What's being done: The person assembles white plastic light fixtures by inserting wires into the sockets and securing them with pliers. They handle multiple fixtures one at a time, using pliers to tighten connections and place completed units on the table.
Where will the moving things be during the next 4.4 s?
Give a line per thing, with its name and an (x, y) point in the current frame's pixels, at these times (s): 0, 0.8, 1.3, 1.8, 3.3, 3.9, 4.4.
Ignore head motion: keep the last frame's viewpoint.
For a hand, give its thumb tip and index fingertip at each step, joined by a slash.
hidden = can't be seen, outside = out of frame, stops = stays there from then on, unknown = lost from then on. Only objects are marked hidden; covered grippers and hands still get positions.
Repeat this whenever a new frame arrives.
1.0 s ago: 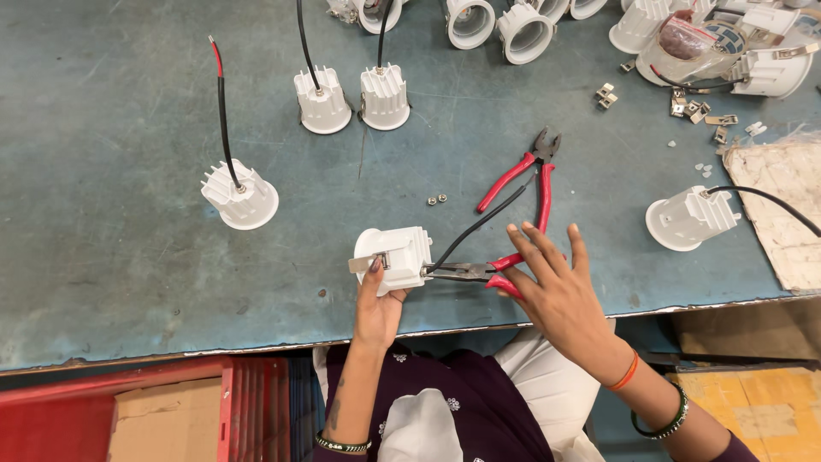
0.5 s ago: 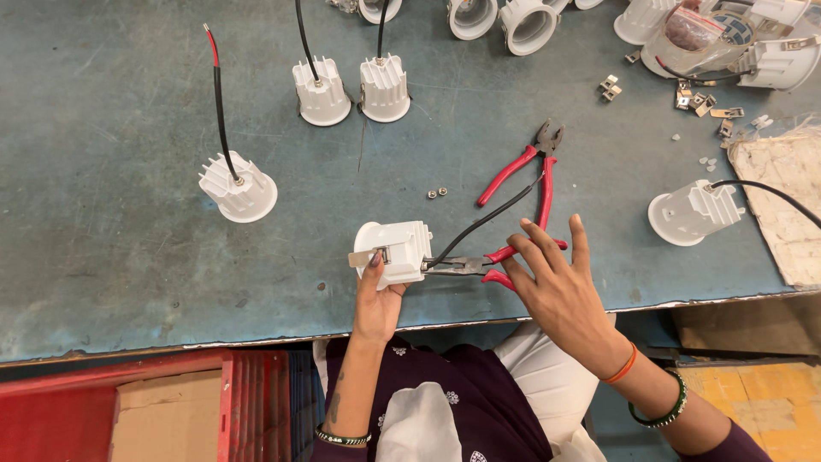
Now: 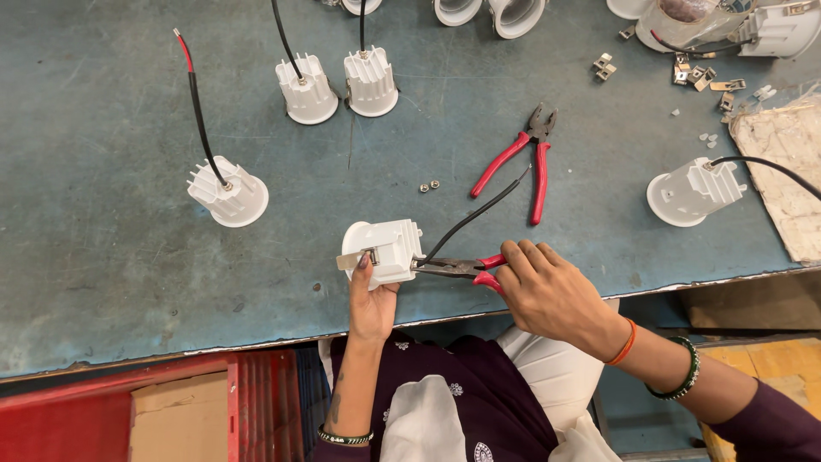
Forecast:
white light fixture with black wire: (382, 252) (376, 252) (368, 255) (362, 256) (361, 251) (357, 252) (370, 253)
red-handled needle-nose pliers: (470, 268) (469, 266) (463, 273) (460, 279) (472, 271) (451, 260) (467, 263)
left hand: (363, 261)/(375, 235) (356, 261)/(366, 234) (351, 267)/(360, 237) (347, 268)/(355, 240) (335, 259)/(351, 225) (325, 260)/(348, 228) (344, 261)/(360, 233)
right hand: (501, 286)/(513, 271) (486, 294)/(506, 272) (474, 297)/(518, 279) (469, 303)/(511, 300) (511, 292)/(518, 271) (494, 273)/(499, 252) (517, 279)/(532, 265)

